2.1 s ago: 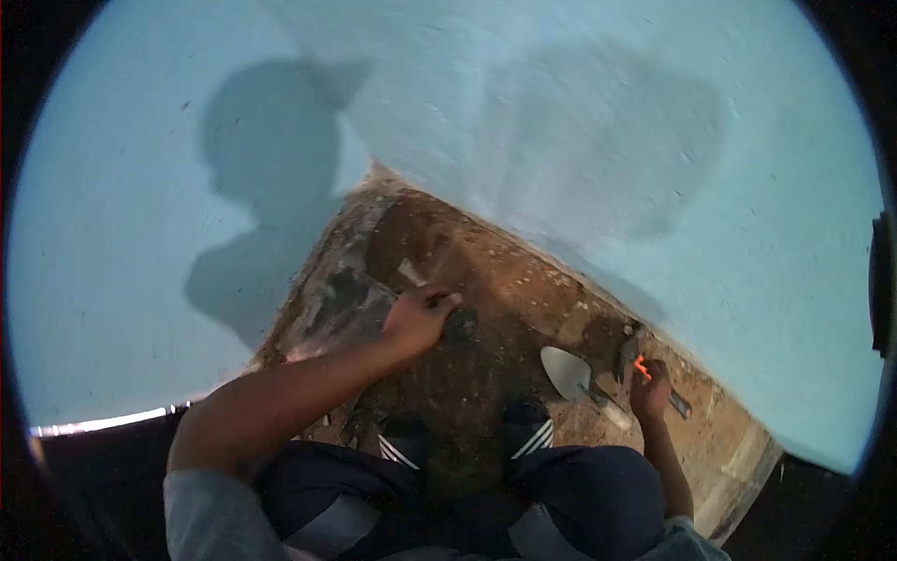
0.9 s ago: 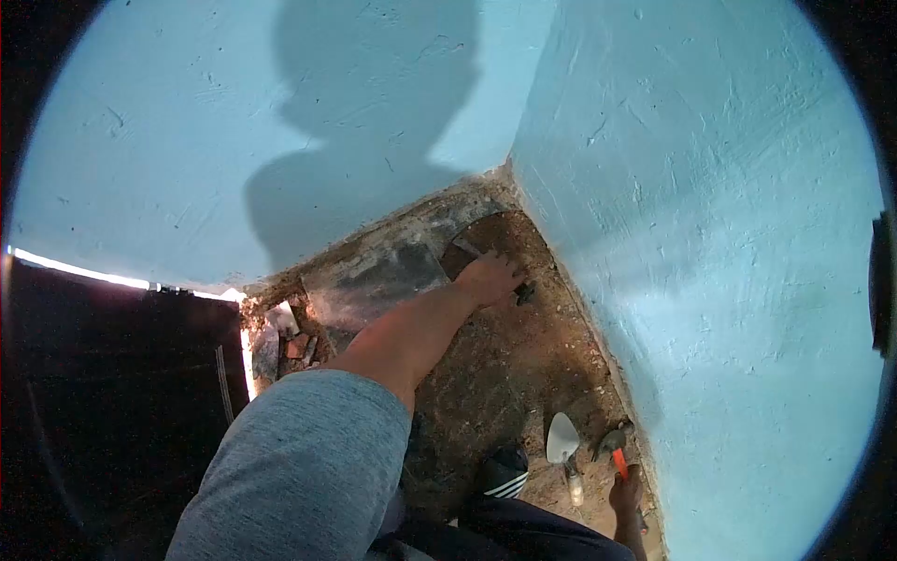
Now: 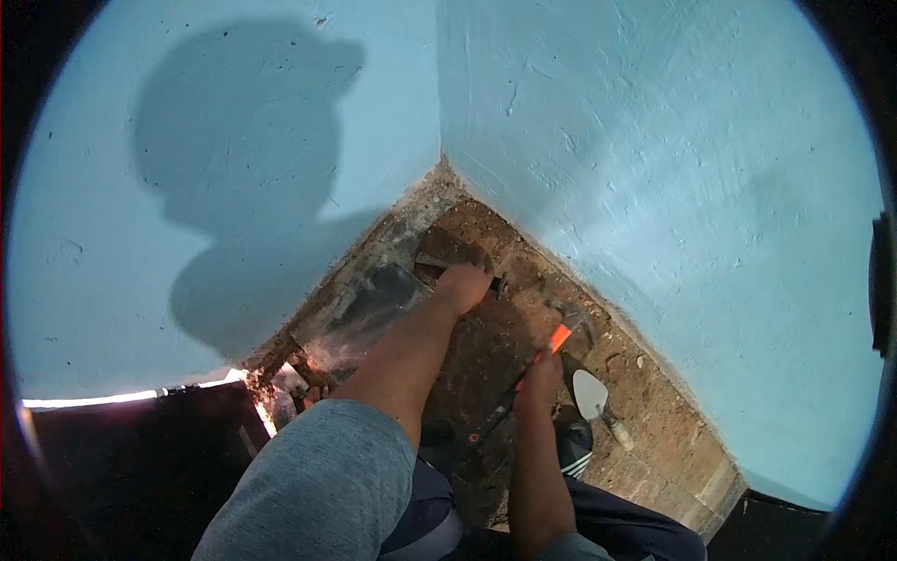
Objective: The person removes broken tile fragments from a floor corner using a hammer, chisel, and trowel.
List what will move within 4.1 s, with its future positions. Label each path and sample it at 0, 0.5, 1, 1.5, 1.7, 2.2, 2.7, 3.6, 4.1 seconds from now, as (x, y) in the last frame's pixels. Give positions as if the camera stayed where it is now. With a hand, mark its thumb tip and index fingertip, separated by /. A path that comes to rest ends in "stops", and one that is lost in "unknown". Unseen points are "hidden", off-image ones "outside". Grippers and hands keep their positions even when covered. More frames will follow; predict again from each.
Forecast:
claw hammer with orange and black handle: (542, 360) (528, 347) (583, 353) (522, 337) (530, 340) (528, 329) (570, 356) (578, 357) (560, 351)
left hand: (477, 285)/(480, 277) (475, 278)/(481, 270) (475, 294)/(488, 268) stops
right hand: (552, 342)/(540, 348) (543, 329)/(530, 338) (598, 332)/(584, 338) (525, 320)/(514, 329) (536, 320)/(524, 331) (529, 314)/(522, 327) (589, 339)/(589, 340) (579, 337)/(583, 337) (562, 335)/(563, 336)

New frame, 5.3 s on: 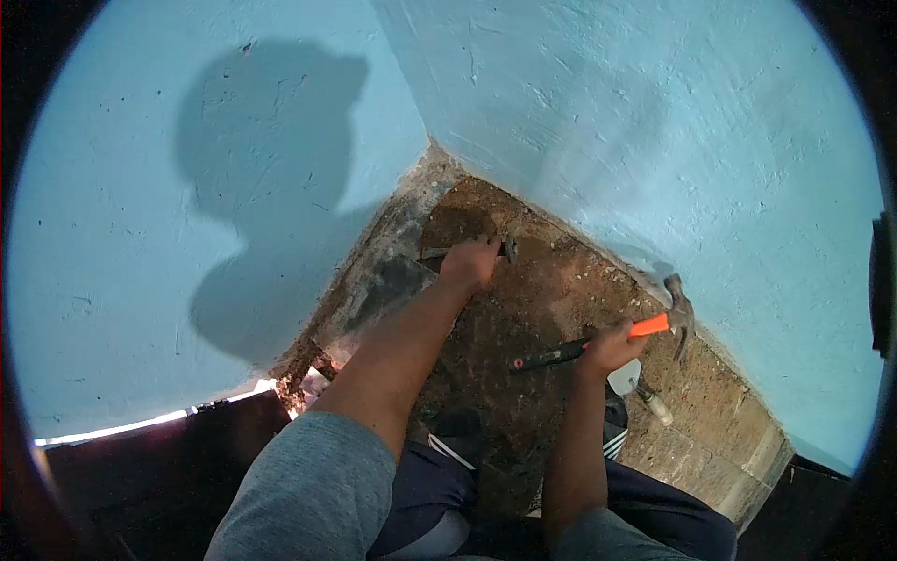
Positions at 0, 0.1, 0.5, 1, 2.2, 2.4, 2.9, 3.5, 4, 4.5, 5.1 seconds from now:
claw hammer with orange and black handle: (617, 338) (598, 339) (579, 335) (493, 334) (574, 334) (528, 326) (554, 327) (548, 331) (528, 325) (586, 335) (562, 341)
left hand: (486, 262)/(490, 241) (484, 265)/(492, 245) (486, 267)/(493, 243) (445, 255)/(452, 239) (483, 267)/(494, 235) (488, 262)/(495, 235) (485, 256)/(492, 233) (482, 273)/(496, 247) (486, 264)/(496, 237) (489, 265)/(496, 240) (486, 267)/(493, 252)
right hand: (623, 318)/(625, 318) (606, 319)/(609, 320) (584, 316)/(585, 318) (484, 335)/(487, 334) (581, 314)/(583, 315) (522, 316)/(525, 315) (560, 308)/(558, 311) (557, 307)/(544, 321) (541, 306)/(534, 315) (616, 322)/(598, 321) (585, 320)/(564, 327)

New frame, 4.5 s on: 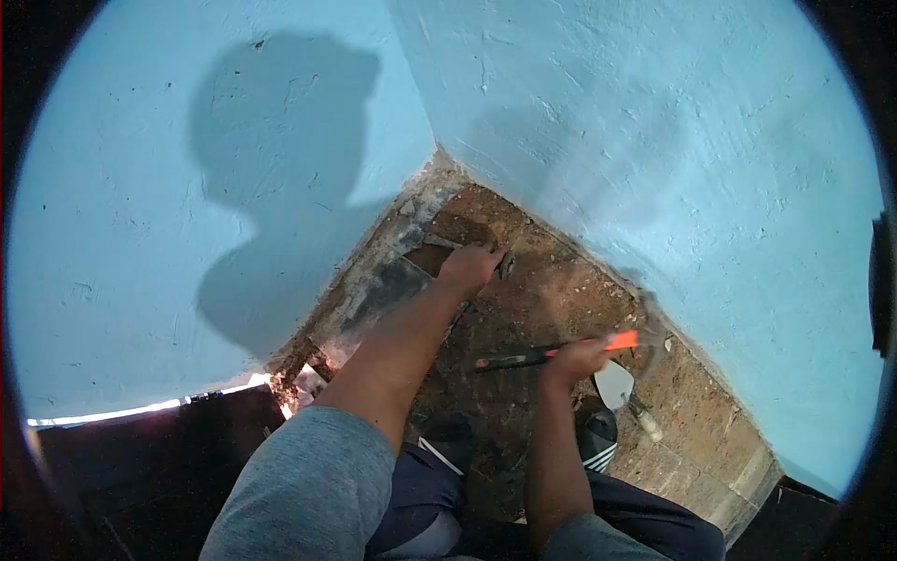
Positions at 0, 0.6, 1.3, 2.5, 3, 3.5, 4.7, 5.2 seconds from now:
claw hammer with orange and black handle: (580, 349) (556, 354) (509, 335) (492, 334) (539, 331) (555, 333) (555, 337) (585, 343)
steel chisel with black hand guard: (469, 252) (469, 258) (464, 254) (449, 254) (449, 257) (471, 260) (478, 228) (475, 226)
left hand: (488, 274)/(497, 249) (485, 276)/(493, 261) (479, 274)/(479, 270) (463, 256)/(465, 240) (465, 287)/(459, 276) (490, 289)/(499, 270) (490, 264)/(502, 232) (489, 270)/(496, 231)
right hand: (611, 337)/(593, 335) (580, 333)/(559, 340) (517, 311)/(505, 323) (485, 318)/(483, 319) (532, 307)/(532, 312) (554, 308)/(557, 310) (551, 316)/(556, 320) (605, 321)/(599, 324)

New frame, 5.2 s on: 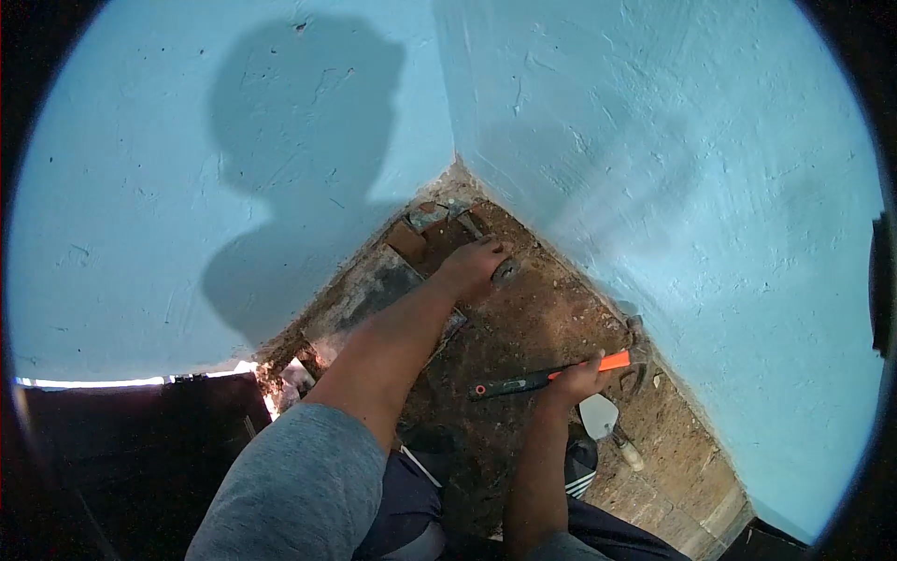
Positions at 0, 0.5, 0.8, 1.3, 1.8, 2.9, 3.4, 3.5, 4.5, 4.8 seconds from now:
claw hammer with orange and black handle: (579, 372) (515, 357) (601, 367) (544, 362) (518, 351) (537, 346) (526, 346) (544, 357) (544, 359) (500, 334)
left hand: (494, 290)/(505, 251) (490, 272)/(506, 248) (497, 262)/(503, 255) (495, 265)/(501, 256) (502, 259)/(505, 256) (502, 265)/(506, 259) (501, 264)/(500, 264) (503, 263)/(501, 263) (496, 266)/(499, 258) (482, 255)/(487, 247)
right hand: (601, 353)/(595, 355) (523, 333)/(531, 328) (633, 360)/(620, 354) (570, 344)/(554, 348) (538, 328)/(527, 335) (547, 321)/(535, 329) (539, 319)/(527, 327) (552, 338)/(546, 342) (568, 342)/(555, 342) (516, 305)/(504, 314)

